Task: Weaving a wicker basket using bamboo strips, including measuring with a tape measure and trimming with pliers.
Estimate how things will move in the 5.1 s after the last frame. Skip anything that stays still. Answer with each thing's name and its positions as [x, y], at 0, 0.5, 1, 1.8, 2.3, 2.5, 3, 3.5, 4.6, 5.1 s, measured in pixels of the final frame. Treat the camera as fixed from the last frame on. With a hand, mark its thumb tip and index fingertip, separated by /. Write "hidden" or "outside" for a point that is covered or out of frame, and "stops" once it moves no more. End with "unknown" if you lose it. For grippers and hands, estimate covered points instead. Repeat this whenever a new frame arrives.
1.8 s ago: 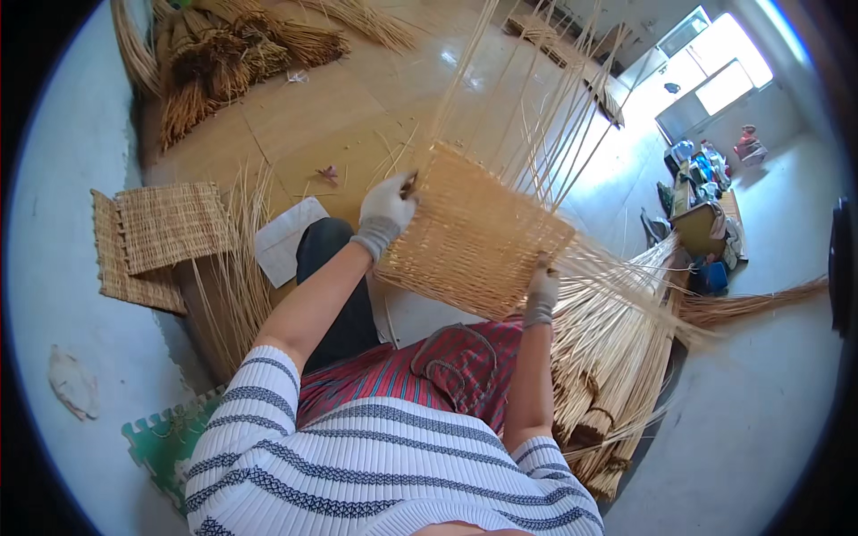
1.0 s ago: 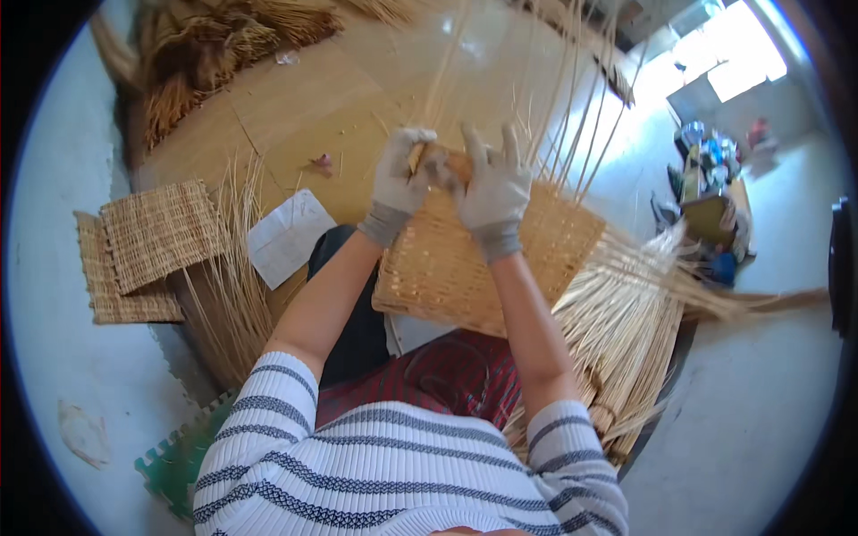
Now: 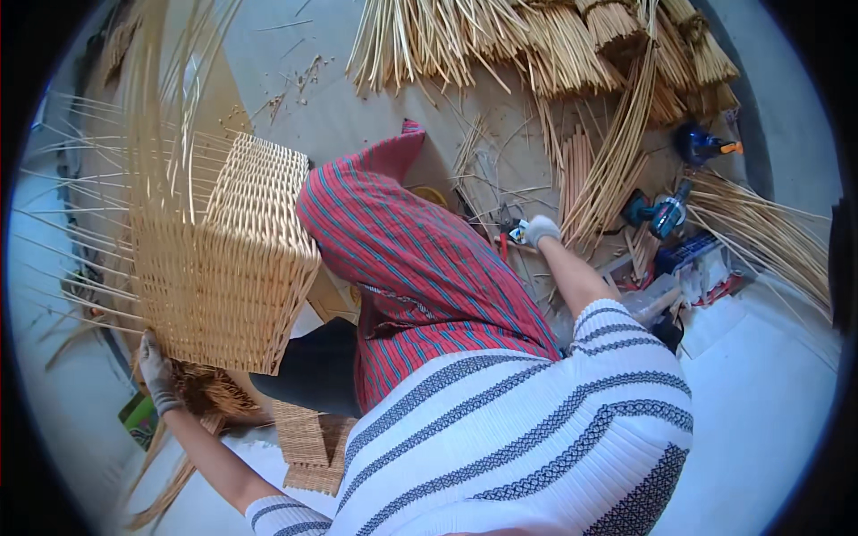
unfinished rectangular wicker basket: [225, 255] [223, 261] [214, 289] [217, 298] stops
blue tape measure: [517, 233] [524, 216] [472, 167] [370, 288] [385, 213] [322, 284] [328, 288] [322, 272] [307, 274] [296, 251]
red and black handled cutting pliers: [504, 236] [504, 236] hidden hidden hidden hidden hidden hidden [324, 269] [331, 297]
left hand: [143, 333]/[152, 327] [159, 336]/[149, 327] [252, 296]/[218, 290] [372, 301]/[328, 247] [325, 300]/[318, 293] [326, 297]/[315, 292] [329, 294]/[320, 292] [327, 282]/[317, 280] [262, 264]/[269, 247] [251, 244]/[263, 230]
right hand: [519, 229]/[527, 226] [504, 232]/[523, 219] [475, 167]/[467, 158] [369, 264]/[354, 249] [449, 133]/[452, 134] [494, 182]/[507, 177] [496, 208]/[510, 203] [502, 197]/[513, 190] [365, 230]/[346, 185] [370, 252]/[341, 206]

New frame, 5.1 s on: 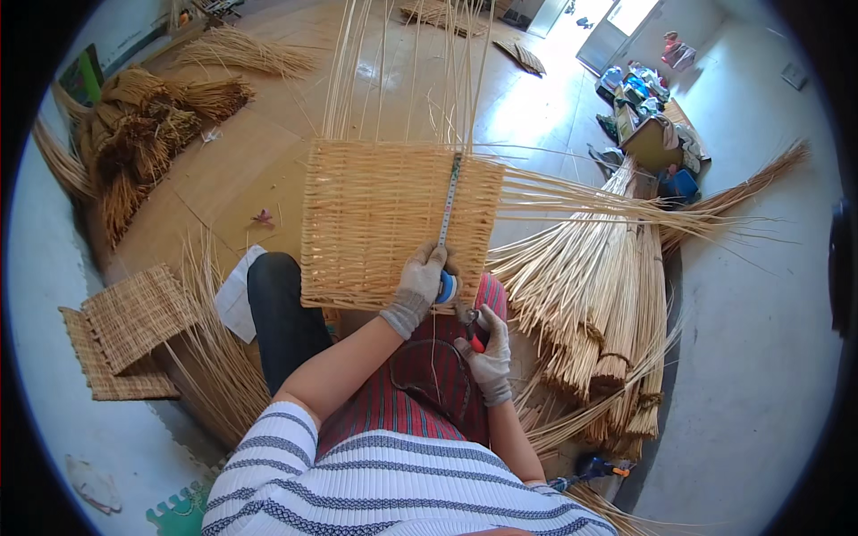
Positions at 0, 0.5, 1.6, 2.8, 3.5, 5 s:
unfinished rectangular wicker basket: [399, 225] [399, 225] [399, 225] [398, 242] [390, 276] [399, 270]
blue tape measure: [446, 287] [438, 346] [369, 342] [349, 308] hidden hidden
red and black handled cutting pliers: [475, 331] [544, 335] [506, 329] [452, 285] [412, 303] [557, 254]
left hand: [441, 249]/[451, 256] [433, 309]/[443, 311] [362, 302]/[375, 308] [363, 292]/[367, 293] [381, 253]/[379, 239] [447, 239]/[443, 235]
right hand: [459, 339]/[487, 307] [514, 338]/[528, 319] [479, 339]/[512, 311] [425, 301]/[426, 292] [399, 328]/[405, 318] [535, 284]/[564, 241]

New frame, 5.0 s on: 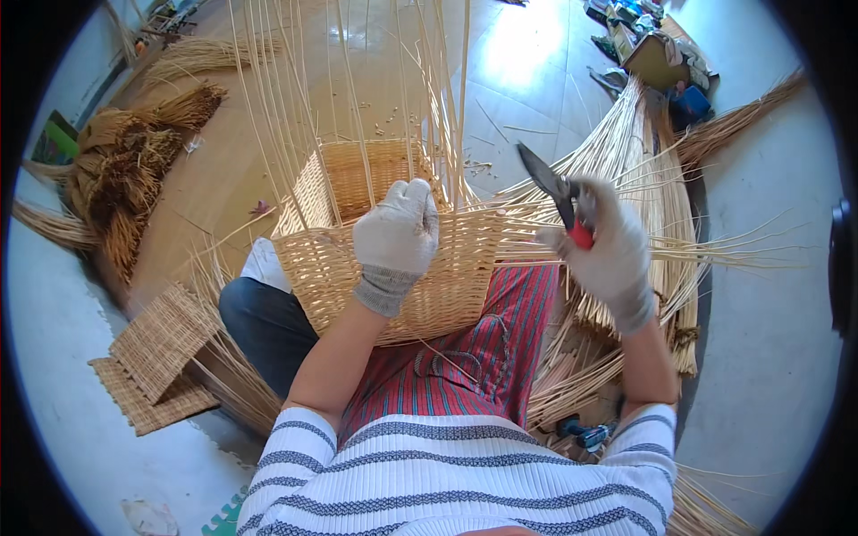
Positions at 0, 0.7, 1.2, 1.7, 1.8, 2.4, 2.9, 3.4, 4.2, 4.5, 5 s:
unfinished rectangular wicker basket: [389, 244] [384, 242] [378, 240] [369, 247] [367, 250] [367, 251] [380, 239] [380, 239] [361, 179] [371, 203] [371, 203]
red and black handled cutting pliers: [563, 201] [481, 182] [504, 183] [358, 205] [339, 226] [379, 200] [417, 276] [481, 297] [450, 90] [509, 143] hidden
left hand: [433, 201]/[428, 197] [440, 223]/[435, 205] [434, 252]/[434, 221] [321, 251]/[287, 211] [320, 250]/[288, 214] [323, 254]/[303, 215] [346, 305]/[310, 252] [422, 344]/[415, 307] [409, 267]/[425, 266] [407, 271]/[411, 257] [410, 279]/[422, 277]
right hand: [542, 238]/[570, 184] [525, 162]/[504, 151] [536, 225]/[514, 146] [397, 238]/[363, 169] [376, 250]/[343, 184] [379, 242]/[378, 184] [389, 316]/[384, 293] [438, 317]/[436, 304] [423, 109]/[422, 119] [476, 154]/[478, 140] [503, 334]/[502, 330]

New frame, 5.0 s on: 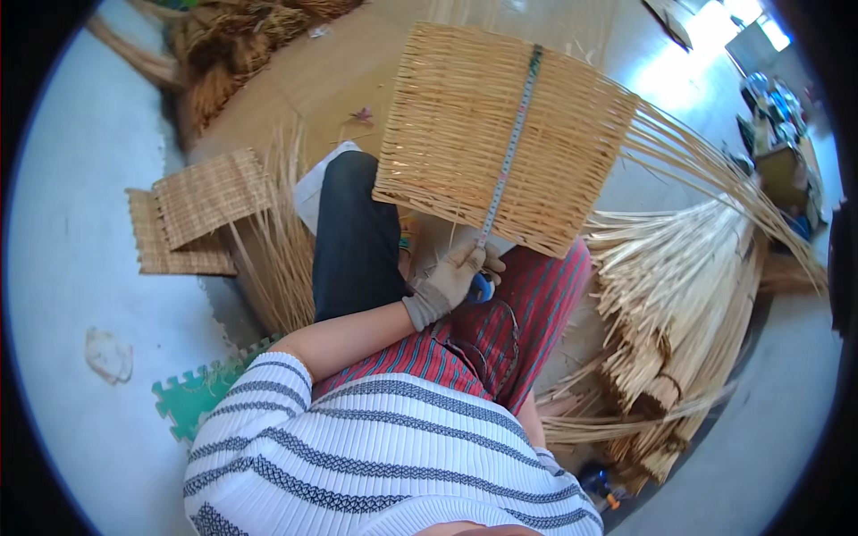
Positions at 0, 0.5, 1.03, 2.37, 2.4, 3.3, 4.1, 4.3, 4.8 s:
unfinished rectangular wicker basket: [499, 139] [499, 139] [499, 139] [515, 224] [517, 225] [474, 204] [490, 210] [519, 172] [479, 141]
blue tape measure: [483, 285] [499, 320] [576, 273] [640, 262] [641, 261] [563, 333] [563, 315] [557, 291] [600, 223]
left hand: [480, 250]/[492, 255] [514, 291]/[525, 306] [368, 162]/[355, 135] [354, 133]/[348, 117] [352, 131]/[344, 113] [587, 262]/[592, 211] [564, 237]/[526, 139] [532, 173]/[496, 90] [385, 108]/[357, 98]
right hand: [529, 343]/[530, 339] [567, 304]/[568, 291] [569, 263]/[583, 275] [629, 234]/[634, 244] [634, 235]/[636, 244] [593, 319]/[583, 305] [604, 304]/[583, 294] [596, 276]/[576, 269] [618, 203]/[608, 206]

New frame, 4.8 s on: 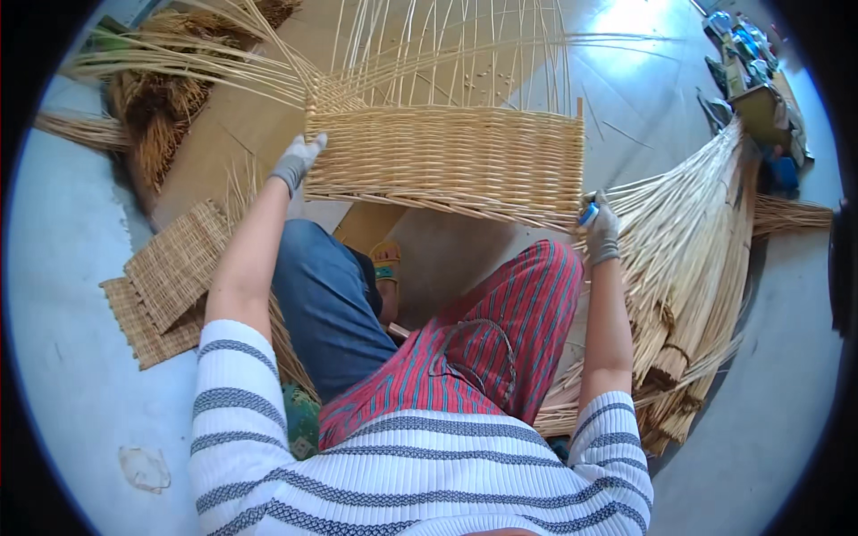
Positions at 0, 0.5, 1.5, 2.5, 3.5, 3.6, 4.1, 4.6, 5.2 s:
unfinished rectangular wicker basket: [445, 161] [454, 182] [452, 192] [440, 158] [449, 185] [456, 192] [468, 202] stops
blue tape measure: [589, 214] [631, 195] [593, 170] [566, 151] [571, 231] [579, 237] [574, 271] [558, 218] [547, 164]
left hand: [334, 135]/[302, 127] [349, 117]/[328, 124] [339, 115]/[320, 145] [354, 185]/[325, 157] [324, 192]/[317, 182] [330, 194]/[324, 184] [366, 224]/[329, 194] [268, 162]/[266, 143] [328, 120]/[335, 115]
right hand: [606, 190]/[595, 196] [630, 177]/[619, 177] [600, 146]/[586, 153] [575, 126]/[561, 136] [593, 207]/[576, 210] [599, 217]/[582, 220] [592, 246]/[576, 250] [545, 198]/[548, 216] [528, 154]/[538, 173]

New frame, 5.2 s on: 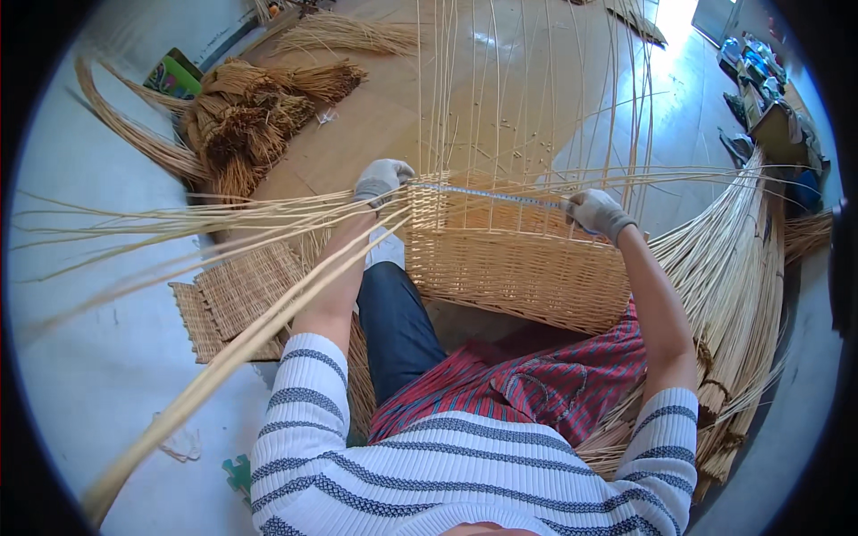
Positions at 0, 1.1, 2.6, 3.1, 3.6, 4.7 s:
unfinished rectangular wicker basket: [516, 257] [516, 257] [515, 259] [530, 257] stops
blue tape measure: [576, 210] [662, 241] hidden hidden hidden hidden
left hand: [404, 177]/[408, 174] [396, 176]/[398, 168] [418, 257]/[415, 238] [461, 243]/[448, 244] [463, 242]/[447, 243] [451, 237]/[450, 242]
right hand: [561, 203]/[571, 220] [652, 234]/[660, 242] [538, 258]/[535, 261] [539, 239]/[540, 239] [521, 246]/[509, 257] [487, 197]/[489, 174]

